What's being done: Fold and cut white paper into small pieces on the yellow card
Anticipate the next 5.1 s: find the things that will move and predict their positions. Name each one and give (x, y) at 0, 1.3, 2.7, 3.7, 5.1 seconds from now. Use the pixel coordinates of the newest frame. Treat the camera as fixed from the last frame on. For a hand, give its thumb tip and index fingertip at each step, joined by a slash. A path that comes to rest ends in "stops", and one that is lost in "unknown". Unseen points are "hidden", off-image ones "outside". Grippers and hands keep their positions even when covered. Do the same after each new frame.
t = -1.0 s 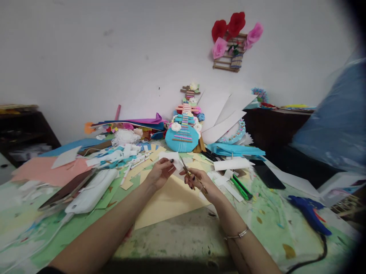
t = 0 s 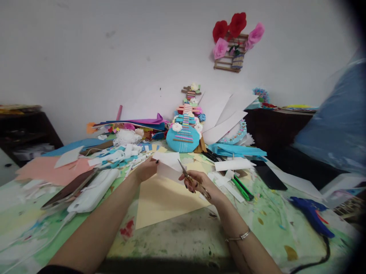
gold-handled scissors: (190, 179) (188, 184) (187, 181) (185, 183) (187, 186)
white paper sheet: (169, 167) (166, 171) (166, 173) (166, 177) (166, 176)

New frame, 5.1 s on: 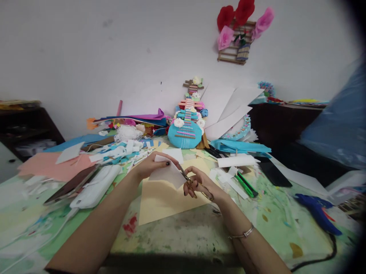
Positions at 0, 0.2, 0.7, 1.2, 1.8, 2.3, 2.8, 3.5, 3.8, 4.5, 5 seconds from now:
gold-handled scissors: (191, 183) (191, 182) (191, 181) (190, 181) (192, 180) (192, 181) (192, 182) (192, 183) (192, 184) (192, 184) (211, 170)
white paper sheet: (169, 173) (169, 173) (170, 173) (167, 173) (169, 178) (170, 181) (169, 182) (170, 185) (170, 186) (171, 190) (170, 196)
left hand: (171, 164)/(176, 164) (171, 165)/(176, 162) (174, 167)/(176, 164) (171, 167)/(173, 163) (171, 165)/(172, 163) (173, 169)/(175, 168) (172, 169)/(173, 169) (176, 174)/(179, 171) (179, 177)/(181, 175) (180, 181)/(182, 179) (173, 176)/(176, 168)
right hand: (192, 184)/(186, 177) (191, 183)/(187, 175) (190, 183)/(188, 175) (188, 187)/(188, 179) (191, 184)/(187, 176) (192, 183)/(185, 177) (189, 184)/(186, 178) (191, 179)/(183, 178) (192, 179)/(183, 177) (185, 185)/(185, 176) (214, 174)/(212, 172)

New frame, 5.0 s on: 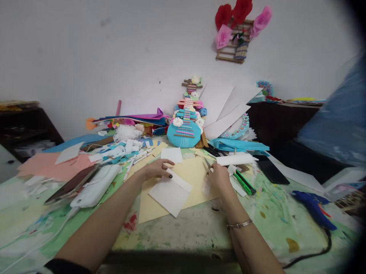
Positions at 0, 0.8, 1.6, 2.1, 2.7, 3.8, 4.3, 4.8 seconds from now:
gold-handled scissors: (210, 168) (222, 175) stops
white paper sheet: (170, 194) (176, 186) (178, 187) (177, 185) (182, 175) (183, 172) (184, 175) (184, 177)
narrow white paper strip: (182, 183) (183, 172) (193, 174) (213, 190) stops
left hand: (173, 175)/(175, 167) (176, 177)/(179, 170) (182, 168)/(179, 173) (181, 166)/(173, 173) (175, 170)/(171, 164) (171, 178)/(174, 174) (178, 173)/(172, 174) (177, 174)/(170, 177)
right hand: (212, 173)/(211, 170) (193, 177)/(191, 177) (199, 169)/(197, 168) (200, 168)/(198, 165) (197, 174)/(194, 169) (196, 178)/(193, 178) (197, 178)/(196, 177) (197, 177)/(197, 176)

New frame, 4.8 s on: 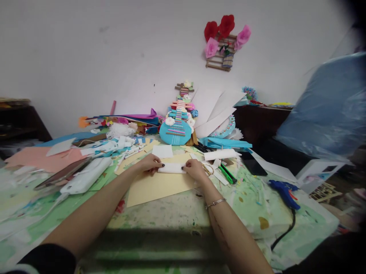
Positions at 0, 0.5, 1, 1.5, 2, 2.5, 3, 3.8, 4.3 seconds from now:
left hand: (166, 165)/(159, 168) (167, 164)/(160, 167) (167, 162)/(160, 166) (167, 162)/(160, 165) (167, 161)/(160, 165) (168, 160)/(160, 165) (166, 163)/(162, 163) (166, 162)/(164, 166) (167, 163)/(165, 165)

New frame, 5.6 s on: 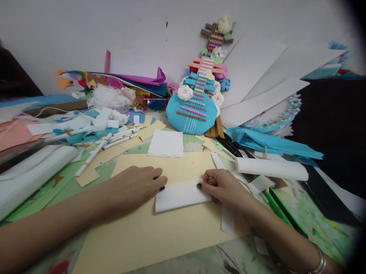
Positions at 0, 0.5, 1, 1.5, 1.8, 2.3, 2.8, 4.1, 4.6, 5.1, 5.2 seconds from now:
white paper sheet: (182, 196) (182, 195) (182, 195) (186, 195) (187, 195) (185, 196) (186, 197) (188, 196) (189, 197) (190, 194) (189, 194)
left hand: (159, 187)/(155, 192) (156, 188)/(155, 192) (159, 187)/(158, 191) (165, 196)/(184, 199) (165, 201)/(186, 204) (152, 203)/(183, 204) (149, 201)/(178, 213) (166, 226)/(187, 217) (167, 210)/(182, 209) (169, 204)/(181, 204) (169, 202)/(182, 200)
right hand: (203, 186)/(206, 191) (204, 186)/(207, 190) (203, 186)/(207, 189) (203, 186)/(195, 187) (202, 194)/(188, 194) (207, 222)/(189, 204) (216, 213)/(204, 215) (199, 208)/(196, 193) (208, 205)/(197, 195) (200, 206)/(196, 191) (200, 207)/(196, 195)

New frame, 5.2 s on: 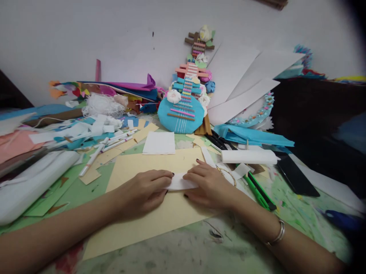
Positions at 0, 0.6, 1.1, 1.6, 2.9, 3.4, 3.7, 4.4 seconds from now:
white paper sheet: (179, 182) (178, 180) (177, 191) (174, 196) (172, 190) (165, 205) (168, 200) (176, 183)
left hand: (162, 189)/(173, 187) (165, 186)/(168, 191) (168, 191)/(172, 194) (169, 189)/(167, 194) (161, 167)/(163, 177) (169, 189)/(168, 194) (168, 189)/(168, 191) (162, 173)/(159, 180)
right hand: (189, 191)/(185, 182) (192, 183)/(187, 188) (180, 193)/(178, 195) (184, 183)/(183, 185) (189, 174)/(186, 177) (181, 184)/(179, 188) (183, 180)/(181, 184) (192, 169)/(191, 172)

